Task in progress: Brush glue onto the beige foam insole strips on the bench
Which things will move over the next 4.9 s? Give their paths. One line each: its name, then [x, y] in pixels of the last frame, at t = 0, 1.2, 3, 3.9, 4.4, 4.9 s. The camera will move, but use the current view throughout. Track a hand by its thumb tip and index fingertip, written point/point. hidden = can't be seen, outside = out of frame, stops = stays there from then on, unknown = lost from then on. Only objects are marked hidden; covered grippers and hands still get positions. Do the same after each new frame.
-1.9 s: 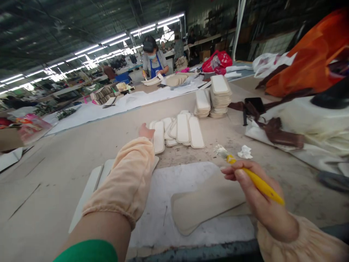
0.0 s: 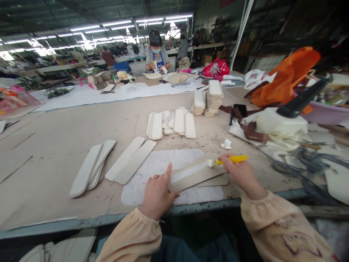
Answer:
yellow-handled glue brush: [228, 160] [220, 165] [243, 160] [204, 173] [199, 172] [225, 163]
right hand: [222, 157]/[219, 162] [214, 162]/[213, 168] [231, 155]/[228, 160] [195, 169]/[193, 176] [193, 169]/[191, 175] [221, 160]/[218, 166]

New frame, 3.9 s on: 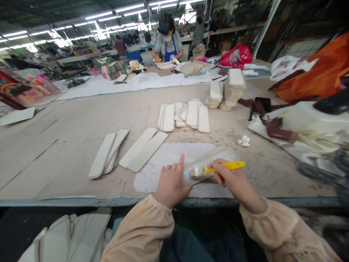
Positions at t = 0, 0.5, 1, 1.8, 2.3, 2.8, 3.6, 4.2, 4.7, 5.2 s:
yellow-handled glue brush: [219, 168] [214, 167] [244, 160] [250, 157] [234, 170] [263, 157] [272, 152] [258, 151] [247, 151] [245, 152]
white insole strip: [148, 151] [148, 151] [148, 151] [148, 151] [148, 151] [148, 151] [152, 145] [218, 164] [211, 161] [210, 163]
left hand: [189, 186]/[182, 155] [189, 185]/[182, 154] [189, 184]/[182, 155] [189, 185]/[182, 156] [190, 186]/[183, 156] [192, 188]/[180, 157] [142, 155]/[143, 159] [197, 164]/[198, 167] [188, 166]/[189, 160] [187, 167]/[191, 161]
right hand: [210, 163]/[207, 170] [207, 163]/[204, 169] [239, 156]/[235, 163] [242, 154]/[238, 158] [226, 164]/[225, 173] [257, 151]/[256, 160] [262, 145]/[255, 149] [241, 152]/[251, 148] [229, 152]/[242, 148] [227, 154]/[239, 151]

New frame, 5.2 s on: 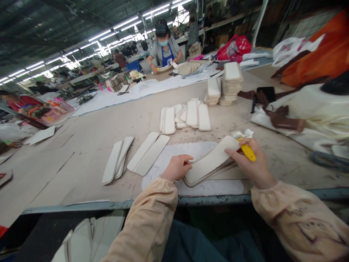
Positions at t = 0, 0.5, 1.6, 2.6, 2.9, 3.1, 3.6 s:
yellow-handled glue brush: [245, 147] [252, 142] [244, 147] [251, 144] [260, 139] [249, 136] [253, 132]
beige foam insole strip: [211, 170] [211, 170] [211, 170] [211, 164] [215, 156] [217, 156] [224, 160]
white insole strip: [212, 161] [211, 162] [209, 164] [210, 163] [212, 155] [214, 155] [220, 160]
left hand: [190, 167]/[194, 161] [188, 166]/[194, 162] [189, 165]/[194, 164] [196, 171]/[194, 167] [201, 171]/[193, 167] [205, 171]/[193, 168] [215, 174]/[216, 177]
right hand: [228, 150]/[240, 146] [236, 146]/[247, 142] [234, 150]/[237, 147] [237, 147]/[245, 141] [242, 141]/[254, 137] [237, 136]/[246, 135] [235, 129]/[250, 131]

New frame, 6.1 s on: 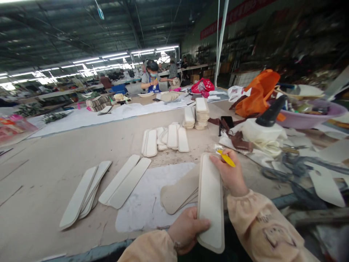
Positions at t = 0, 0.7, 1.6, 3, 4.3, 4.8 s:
yellow-handled glue brush: [225, 156] [217, 157] [222, 156] [183, 189] [199, 183] [197, 186]
beige foam insole strip: [210, 202] [206, 201] [162, 138] [160, 141] stops
white insole strip: [210, 200] [206, 199] [162, 138] [159, 140] stops
left hand: [214, 225]/[219, 219] [204, 206]/[210, 208] [159, 133]/[156, 130] [170, 213]/[162, 172] [171, 210]/[165, 173] [171, 210]/[165, 174]
right hand: [212, 157]/[222, 156] [207, 159]/[217, 158] [213, 155]/[219, 154] [178, 184]/[177, 189] [193, 179]/[191, 185] [192, 183]/[192, 189]

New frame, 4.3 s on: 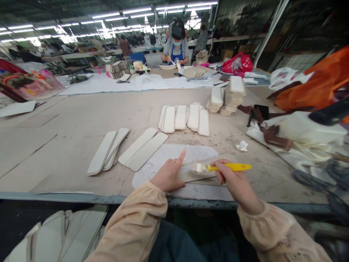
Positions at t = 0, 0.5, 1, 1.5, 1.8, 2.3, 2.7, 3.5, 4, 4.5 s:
yellow-handled glue brush: [222, 167] [218, 170] [257, 162] [220, 179] [235, 173] [246, 164] [201, 174] [202, 173] [245, 160] [221, 177]
right hand: [217, 162]/[212, 167] [212, 166]/[210, 171] [251, 157]/[247, 161] [218, 176]/[216, 177] [227, 172]/[226, 173] [237, 159]/[231, 162] [196, 169]/[193, 175] [198, 169]/[195, 174] [241, 157]/[236, 161] [214, 174]/[211, 181]

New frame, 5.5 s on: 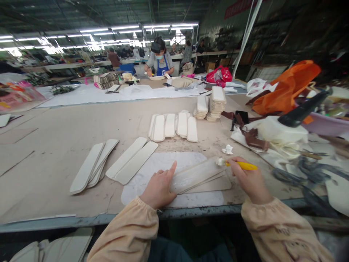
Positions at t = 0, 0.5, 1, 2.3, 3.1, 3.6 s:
yellow-handled glue brush: [237, 164] hidden hidden [227, 162] stops
white insole strip: [137, 162] [137, 162] [141, 156] [198, 169] [198, 172] [196, 175]
left hand: [172, 193]/[175, 162] [158, 171]/[153, 158] [139, 164]/[137, 167] [180, 178]/[178, 170] [180, 179]/[177, 175] [179, 178]/[177, 176]

